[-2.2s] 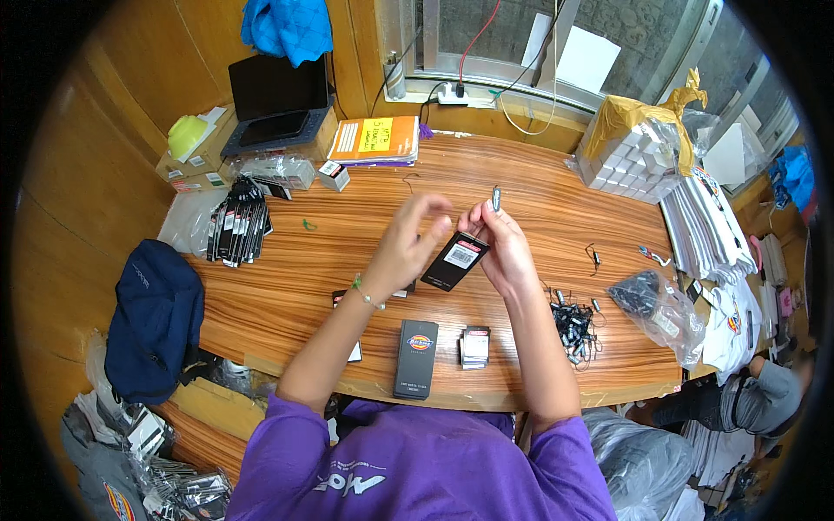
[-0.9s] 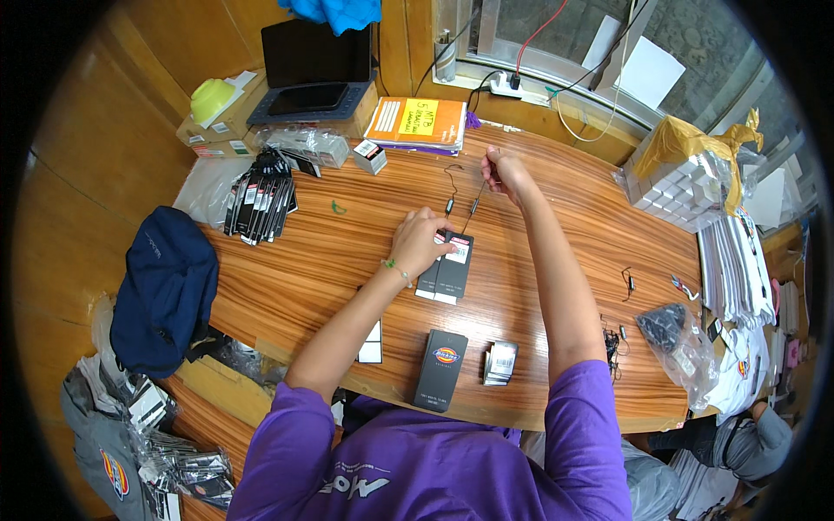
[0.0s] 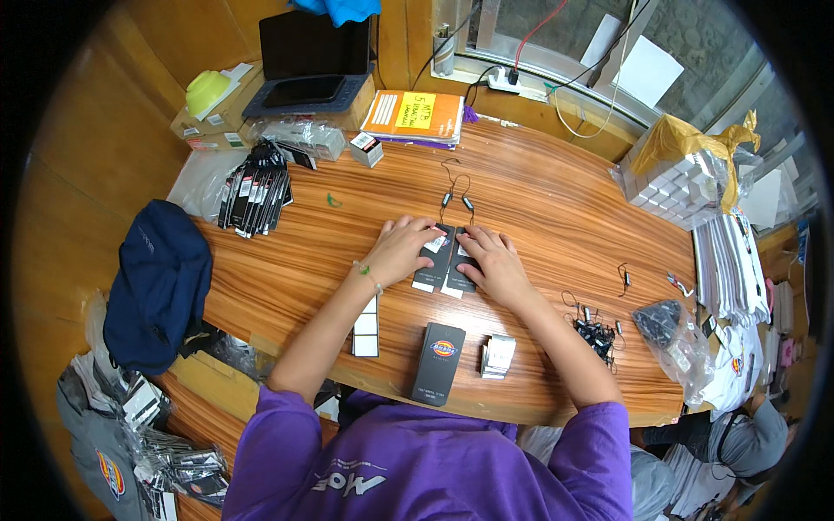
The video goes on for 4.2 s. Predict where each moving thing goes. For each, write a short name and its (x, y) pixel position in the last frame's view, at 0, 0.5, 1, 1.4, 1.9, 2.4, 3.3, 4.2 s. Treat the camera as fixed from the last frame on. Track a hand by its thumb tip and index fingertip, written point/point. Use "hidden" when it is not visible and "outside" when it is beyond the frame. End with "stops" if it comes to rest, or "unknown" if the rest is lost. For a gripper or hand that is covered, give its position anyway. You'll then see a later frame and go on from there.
left hand: (428, 265)/(440, 234) (449, 272)/(460, 246) (450, 282)/(460, 259) (449, 282)/(460, 258) (433, 265)/(433, 228) (352, 308)/(327, 258) (266, 52)/(269, 29) (245, 60)/(236, 61)
right hand: (460, 266)/(462, 235) (482, 212)/(477, 203) (484, 169)/(482, 165) (486, 175)/(482, 166) (513, 167)/(522, 164) (512, 163)/(521, 162) (509, 170)/(520, 166) (494, 162)/(505, 158)

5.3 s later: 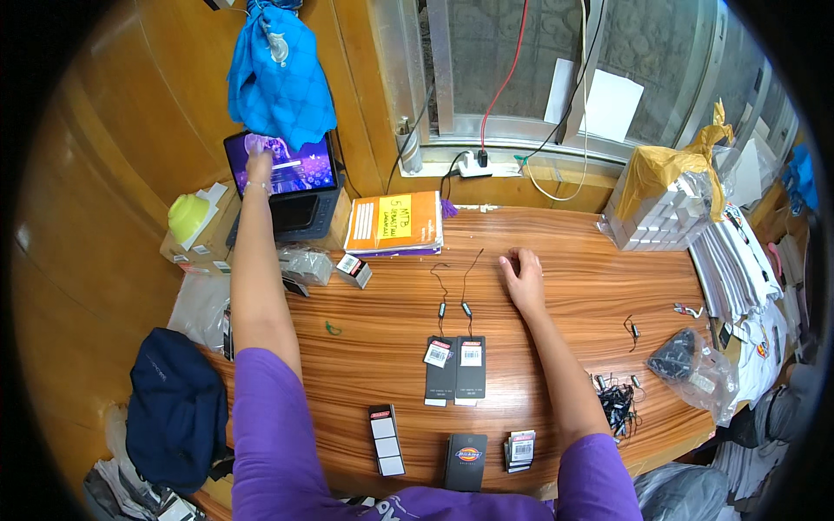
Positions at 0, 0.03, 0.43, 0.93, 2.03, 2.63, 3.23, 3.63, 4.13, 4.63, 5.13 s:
black Dickies logo tag: (465, 462) (465, 462) (465, 462) (465, 462) (465, 462) (466, 453) (457, 462) (456, 456) (477, 456) (519, 428) (524, 417)
small barcode tag: (521, 448) (521, 448) (521, 448) (521, 448) (521, 448) (521, 444) (494, 472) (457, 453) (479, 453) (525, 425) hidden
black cord with plastic seal: hidden hidden hidden hidden hidden hidden hidden hidden (604, 386) (564, 426) (550, 423)
left hand: (271, 150)/(267, 143) (273, 145)/(268, 136) (309, 173)/(294, 154) (322, 194)/(314, 181) (398, 379)/(376, 334) (468, 478)/(474, 416) (455, 451)/(462, 429) (447, 442)/(450, 421) (468, 439)/(471, 423) (516, 419)/(511, 410) (525, 425)/(522, 420)
right hand: (503, 261)/(513, 255) (505, 260)/(514, 254) (511, 258)/(522, 253) (514, 256)/(524, 253) (513, 249)/(521, 245) (520, 448)/(527, 418) (495, 468)/(496, 454) (570, 419)/(574, 410) (594, 400)/(596, 400) (554, 424)/(559, 424) (541, 422)/(551, 419)

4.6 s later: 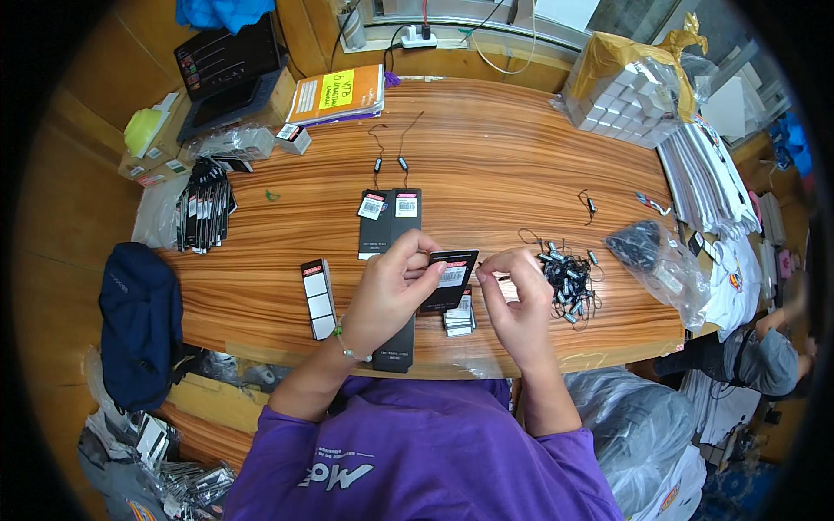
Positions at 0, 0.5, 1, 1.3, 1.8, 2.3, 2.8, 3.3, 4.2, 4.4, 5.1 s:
black Dickies logo tag: (447, 280) (452, 268) (456, 267) (459, 267) (464, 267) (457, 268) (462, 264) (464, 253) (458, 244) (501, 246) (407, 284)
small barcode tag: (451, 272) hidden hidden hidden (474, 259) (469, 256) (470, 258) (467, 251) (481, 248) hidden hidden
black cord with plastic seal: (499, 277) (482, 273) (492, 264) (492, 276) (505, 275) hidden hidden hidden (514, 225) (509, 224) (424, 267)
narrow tag with white panels and red logo: (319, 298) (319, 298) (319, 298) (319, 298) (319, 298) (319, 298) (319, 298) (319, 298) (319, 298) (316, 302) (367, 249)
left hand: (441, 267)/(436, 257) (454, 276)/(449, 270) (475, 273)/(474, 260) (479, 269)/(478, 257) (479, 243)/(483, 235) (476, 237)/(481, 226) (476, 239)/(483, 228) (474, 237)/(484, 223) (425, 254)/(422, 222) (319, 270)/(309, 244) (379, 232)/(371, 222)
right hand: (487, 275)/(491, 273) (471, 273)/(481, 266) (488, 265)/(495, 253) (487, 258)/(502, 243) (483, 250)/(487, 242) (483, 243)/(484, 213) (483, 244)/(486, 221) (483, 240)/(479, 221) (552, 182)/(538, 171) (550, 200)/(551, 172) (433, 244)/(438, 217)

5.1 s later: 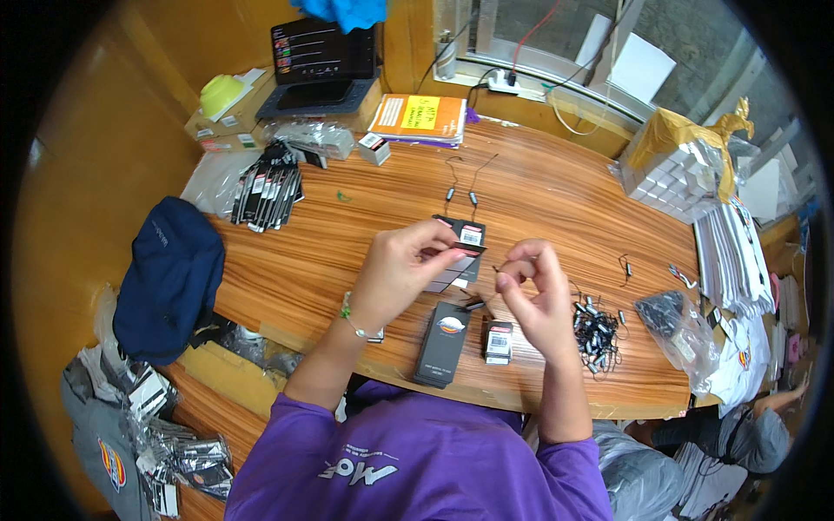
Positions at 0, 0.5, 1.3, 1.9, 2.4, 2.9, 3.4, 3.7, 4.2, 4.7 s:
black Dickies logo tag: (472, 306) (506, 307) (498, 298) (492, 290) (512, 297) (503, 260) (485, 286) (488, 238) (487, 248) (486, 257)
black cord with plastic seal: (491, 294) (496, 304) (527, 272) (551, 244) (531, 230) (528, 239) (543, 230) (531, 243) (541, 244) (502, 240)
narrow tag with white panels and red logo: (452, 267) (494, 261) (455, 213) (490, 246) (508, 249) (491, 248) (490, 242) (485, 242) (484, 250) (488, 235)
left hand: (458, 256)/(452, 245) (502, 268)/(502, 257) (508, 266)/(517, 255) (491, 254)/(489, 245) (493, 263)/(507, 261) (500, 261)/(499, 225) (492, 242)/(496, 228) (491, 251)/(497, 241) (482, 256)/(478, 251) (479, 244)/(477, 237)
right hand: (503, 276)/(513, 254) (518, 269)/(531, 249) (534, 251)/(528, 243) (612, 230)/(603, 228) (584, 226)/(580, 222) (563, 235)/(563, 232) (588, 229)/(584, 226) (579, 242)/(575, 236) (593, 234)/(586, 229) (509, 254)/(510, 246)

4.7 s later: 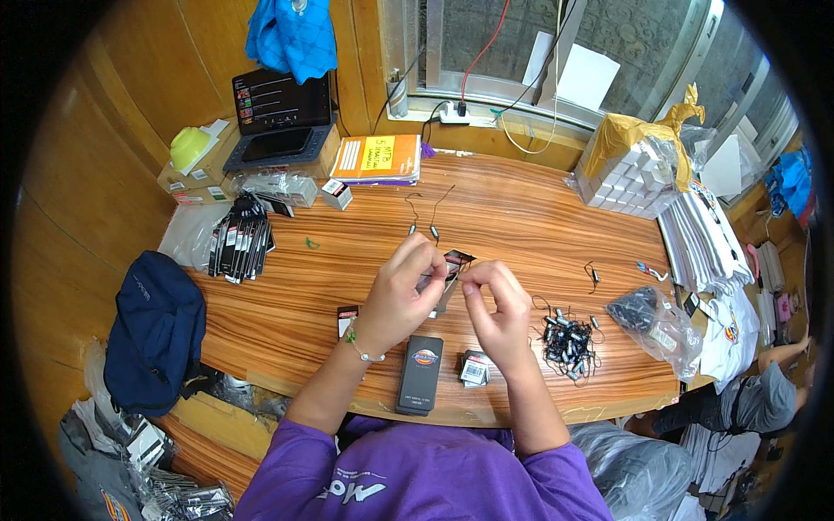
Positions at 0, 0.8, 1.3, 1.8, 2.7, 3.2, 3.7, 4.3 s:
black Dickies logo tag: (447, 289) (450, 299) (451, 280) (436, 303) (442, 318) (421, 329) (430, 331) (417, 329)
small barcode tag: hidden (462, 287) (458, 271) (440, 298) (447, 311) hidden hidden hidden
black cord with plastic seal: (460, 271) (465, 291) (455, 275) (449, 274) (455, 277) (465, 313) (476, 268) (493, 248)
narrow tag with white panels and red logo: (443, 270) (438, 267) (452, 308) (418, 300) hidden hidden (427, 334) (435, 327)
left hand: (439, 277)/(436, 271) (461, 289)/(450, 262) (461, 285)/(448, 271) (446, 278)/(445, 262) (452, 277)/(456, 264) (465, 316)/(470, 308) (472, 303)/(459, 263) (465, 299)/(471, 265)
right hand: (469, 283)/(468, 276) (481, 272)/(489, 265) (501, 262)/(503, 253) (487, 275)/(490, 260) (475, 281)/(484, 276) (475, 318)/(487, 302) (489, 275)/(482, 280) (497, 245)/(485, 241)

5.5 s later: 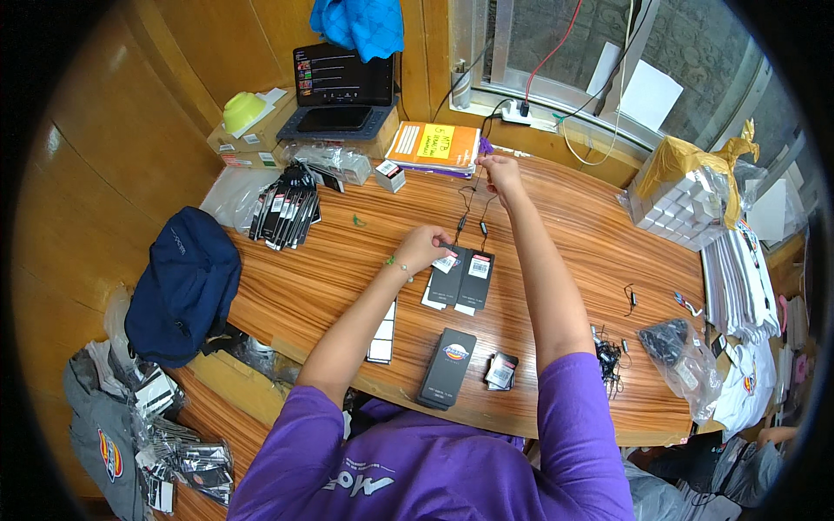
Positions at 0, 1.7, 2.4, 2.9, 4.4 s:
black cord with plastic seal: (463, 223) (457, 188) stops
narrow tag with white panels and red logo: (434, 289) (427, 241) stops
left hand: (449, 256)/(445, 244) (285, 454)/(391, 464) (281, 417)/(333, 420) (284, 410)/(326, 411) (299, 89)/(286, 77)
right hand: (481, 159)/(476, 162) (546, 207)/(556, 198) (544, 203)/(554, 194) (546, 204)/(553, 196) (547, 210)/(551, 204)

